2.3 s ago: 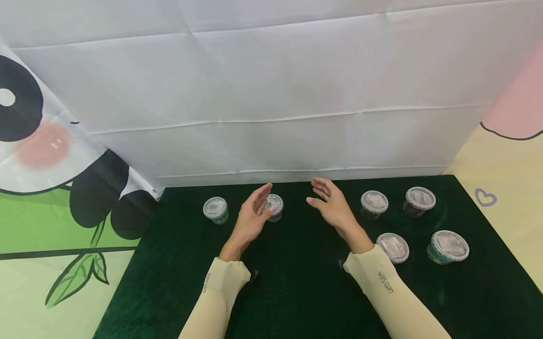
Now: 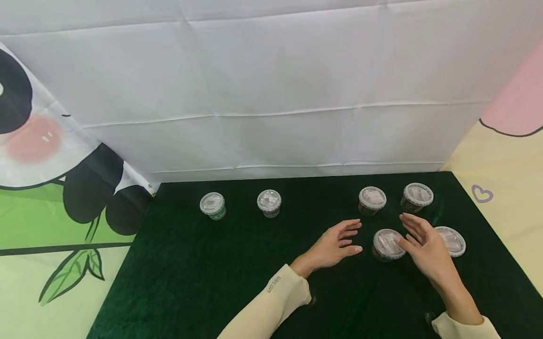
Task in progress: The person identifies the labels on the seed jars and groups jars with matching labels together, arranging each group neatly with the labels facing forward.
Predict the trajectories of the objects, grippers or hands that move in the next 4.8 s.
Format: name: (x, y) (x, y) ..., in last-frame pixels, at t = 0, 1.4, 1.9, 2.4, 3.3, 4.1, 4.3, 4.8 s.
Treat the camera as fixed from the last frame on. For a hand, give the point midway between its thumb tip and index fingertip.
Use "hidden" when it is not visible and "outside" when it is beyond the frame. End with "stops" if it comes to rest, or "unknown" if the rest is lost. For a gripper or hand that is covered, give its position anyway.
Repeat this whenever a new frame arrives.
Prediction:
red-labeled seed jar with clear lid: (388, 246) (388, 246) (361, 245) (343, 232) (324, 228) (318, 229) stops
left hand: (351, 232) (365, 241) (343, 234) (325, 221) (308, 214) (303, 215) stops
right hand: (390, 225) (379, 242) (354, 236) (338, 221) (323, 212) (317, 211) stops

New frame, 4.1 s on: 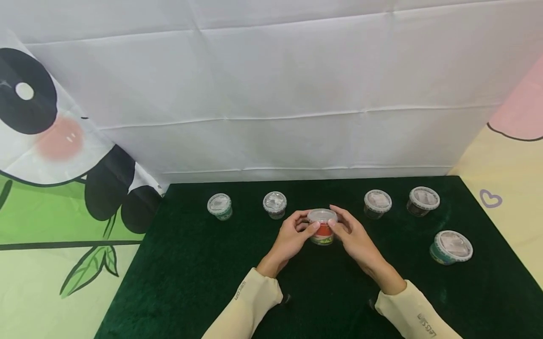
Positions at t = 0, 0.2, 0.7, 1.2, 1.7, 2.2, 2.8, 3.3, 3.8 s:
red-labeled seed jar with clear lid: (322, 227) (323, 227) (321, 227) (321, 227) (320, 229) (318, 228) (319, 229) (317, 231) (305, 233)
left hand: (308, 216) (308, 217) (307, 216) (306, 217) (305, 218) (304, 218) (302, 217) (300, 218) (289, 221)
right hand: (322, 213) (321, 214) (321, 214) (319, 214) (319, 217) (318, 216) (318, 215) (317, 217) (306, 219)

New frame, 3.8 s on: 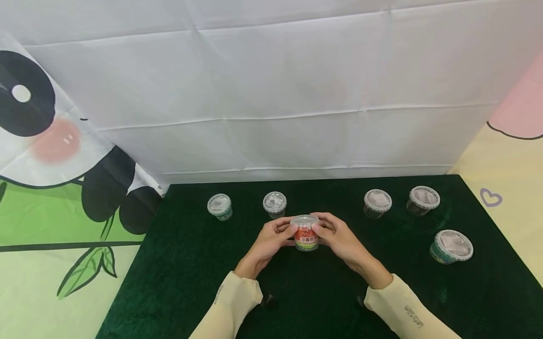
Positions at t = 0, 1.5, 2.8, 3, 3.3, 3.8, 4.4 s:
red-labeled seed jar with clear lid: (305, 233) (230, 245) (204, 261) stops
left hand: (289, 221) (217, 236) (191, 258) (192, 258) (189, 251) (196, 235) (223, 230)
right hand: (306, 219) (228, 235) (201, 260) (202, 260) (204, 256) (230, 235) (272, 215)

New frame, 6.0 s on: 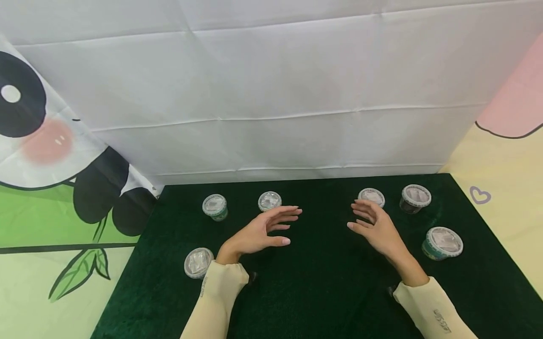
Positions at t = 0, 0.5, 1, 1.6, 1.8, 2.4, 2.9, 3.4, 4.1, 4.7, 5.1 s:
red-labeled seed jar with clear lid: (371, 200) (371, 200) (371, 200) (371, 200) (371, 200) (371, 200) (371, 200) (370, 201) (363, 206) (338, 222) (328, 219)
left hand: (286, 222) (299, 218) (311, 212) (326, 207) (330, 205) (339, 202) (347, 200) (354, 202) (344, 203) (324, 214) (314, 213)
right hand: (344, 210) (361, 212) (374, 215) (377, 211) (376, 210) (374, 205) (371, 202) (368, 202) (361, 204) (337, 217) (328, 214)

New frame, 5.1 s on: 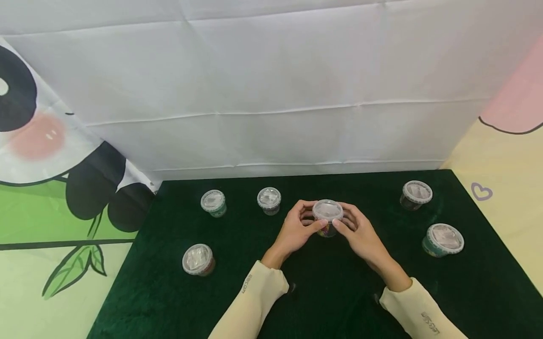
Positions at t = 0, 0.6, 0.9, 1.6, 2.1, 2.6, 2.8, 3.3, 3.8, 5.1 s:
red-labeled seed jar with clear lid: (327, 217) (322, 223) (322, 226) (320, 227) (321, 227) (319, 227) (317, 226) (316, 228) (313, 230) (267, 239)
left hand: (314, 210) (309, 214) (309, 214) (306, 214) (307, 214) (305, 214) (304, 215) (303, 216) (299, 218) (253, 229)
right hand: (328, 211) (323, 212) (323, 214) (320, 213) (320, 211) (318, 211) (315, 212) (314, 212) (312, 214) (264, 225)

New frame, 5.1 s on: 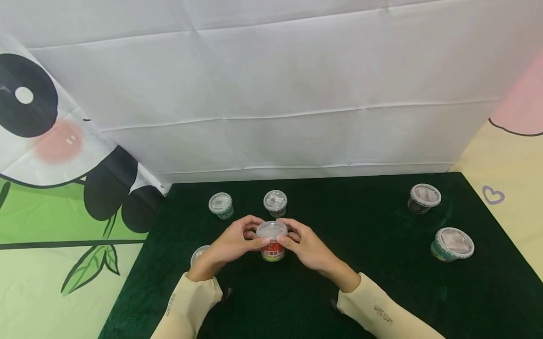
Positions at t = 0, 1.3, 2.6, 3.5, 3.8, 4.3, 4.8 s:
red-labeled seed jar with clear lid: (272, 241) (236, 256) (235, 259) (231, 261) stops
left hand: (259, 230) (228, 254) (235, 255) (286, 235) (300, 236) (326, 238) (350, 241)
right hand: (270, 227) (234, 250) (235, 253) (309, 228) (331, 226) (360, 226) (391, 225)

